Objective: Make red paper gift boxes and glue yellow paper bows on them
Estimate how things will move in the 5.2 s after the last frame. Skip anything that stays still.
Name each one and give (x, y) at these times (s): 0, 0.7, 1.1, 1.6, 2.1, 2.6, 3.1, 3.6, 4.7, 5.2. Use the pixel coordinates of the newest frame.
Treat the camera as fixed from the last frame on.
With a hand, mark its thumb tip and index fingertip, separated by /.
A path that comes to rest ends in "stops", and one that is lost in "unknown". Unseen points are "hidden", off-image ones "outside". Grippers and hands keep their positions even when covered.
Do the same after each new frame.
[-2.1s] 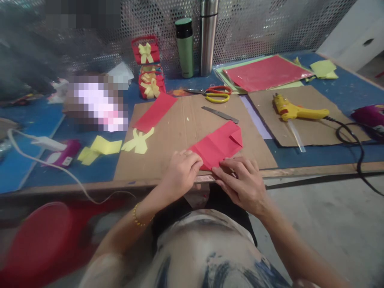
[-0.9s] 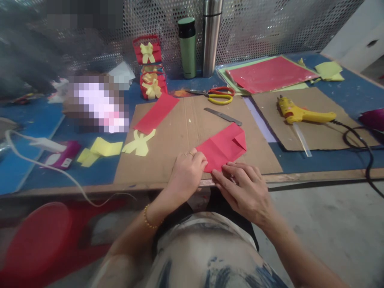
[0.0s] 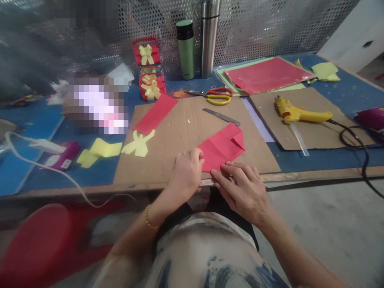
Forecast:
left hand: (200, 159)/(202, 159) (199, 159)/(202, 160) (200, 159)/(201, 162) (208, 180)/(208, 170) (210, 184)/(207, 169) (214, 185)/(208, 167) (215, 182)/(208, 174) (209, 181)/(209, 171) (211, 182)/(208, 169) (208, 180)/(208, 165)
right hand: (217, 182)/(213, 173) (217, 182)/(213, 173) (213, 181)/(213, 173) (214, 183)/(211, 172) (224, 186)/(211, 175) (223, 186)/(211, 175) (215, 185)/(208, 177) (216, 185)/(206, 172) (212, 180)/(209, 173) (211, 182)/(209, 173)

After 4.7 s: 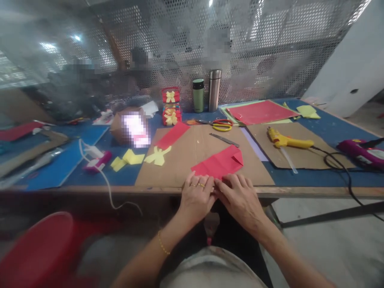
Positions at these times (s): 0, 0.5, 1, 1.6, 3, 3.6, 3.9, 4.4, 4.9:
creased red paper sheet: (219, 163) (219, 163) (209, 165) (206, 168) stops
left hand: (216, 191)/(214, 179) (214, 190)/(214, 175) (207, 188)/(199, 173) (200, 194)/(190, 170) (188, 174)/(186, 174) (188, 175)/(190, 171) stops
right hand: (217, 188)/(215, 182) (216, 190)/(214, 182) (224, 181)/(223, 171) (212, 195)/(217, 178) (225, 176)/(224, 177) (223, 178)/(223, 180) (222, 177)/(223, 180) (221, 178)/(220, 174) (221, 177)/(220, 174)

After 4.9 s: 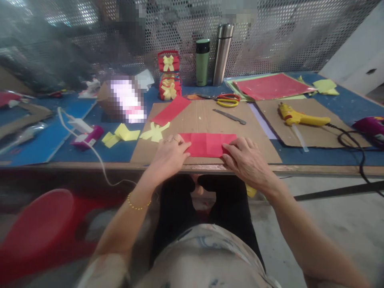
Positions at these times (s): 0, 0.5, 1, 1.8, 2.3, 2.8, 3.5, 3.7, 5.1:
left hand: (188, 152)/(189, 148) (196, 165)/(189, 149) (200, 168)/(190, 150) (201, 177)/(205, 154) (202, 174)/(205, 153) (197, 171)/(195, 156) (203, 174)/(205, 152) (203, 174)/(205, 152) (230, 173)/(224, 152)
right hand: (223, 154)/(221, 152) (215, 176)/(219, 151) (217, 166)/(222, 151) (213, 174)/(213, 155) (213, 172)/(211, 155) (217, 172)/(216, 156) (217, 170)/(214, 156) (223, 170)/(221, 154) (241, 154)/(233, 147)

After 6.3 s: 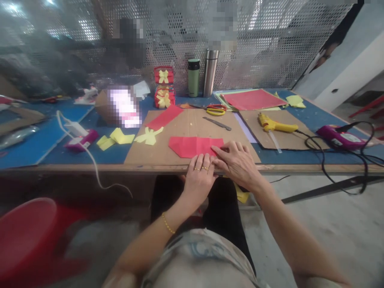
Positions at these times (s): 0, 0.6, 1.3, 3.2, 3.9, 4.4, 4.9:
creased red paper sheet: (197, 147) (193, 147) (197, 123) (194, 116) (198, 115) stops
left hand: (215, 172)/(212, 158) (216, 174)/(212, 157) (190, 136)/(189, 127) unknown
right hand: (212, 161)/(210, 148) (202, 141)/(202, 143) (201, 118)/(209, 122) (207, 113)/(209, 118) (213, 111)/(213, 113) unknown

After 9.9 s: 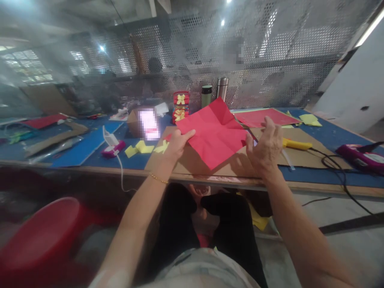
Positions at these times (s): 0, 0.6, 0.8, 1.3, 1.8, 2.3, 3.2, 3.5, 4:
creased red paper sheet: (214, 132) (214, 124) (214, 123) (214, 128) (211, 151) (212, 145) (207, 144) (203, 143) (202, 141)
right hand: (245, 137)/(256, 118) (221, 124)/(220, 121) (226, 118)/(224, 114) (232, 118)/(229, 116) (217, 133)/(216, 130) (222, 120)/(223, 119) (210, 130)/(206, 133) (202, 126)/(201, 131) (201, 126)/(204, 132)

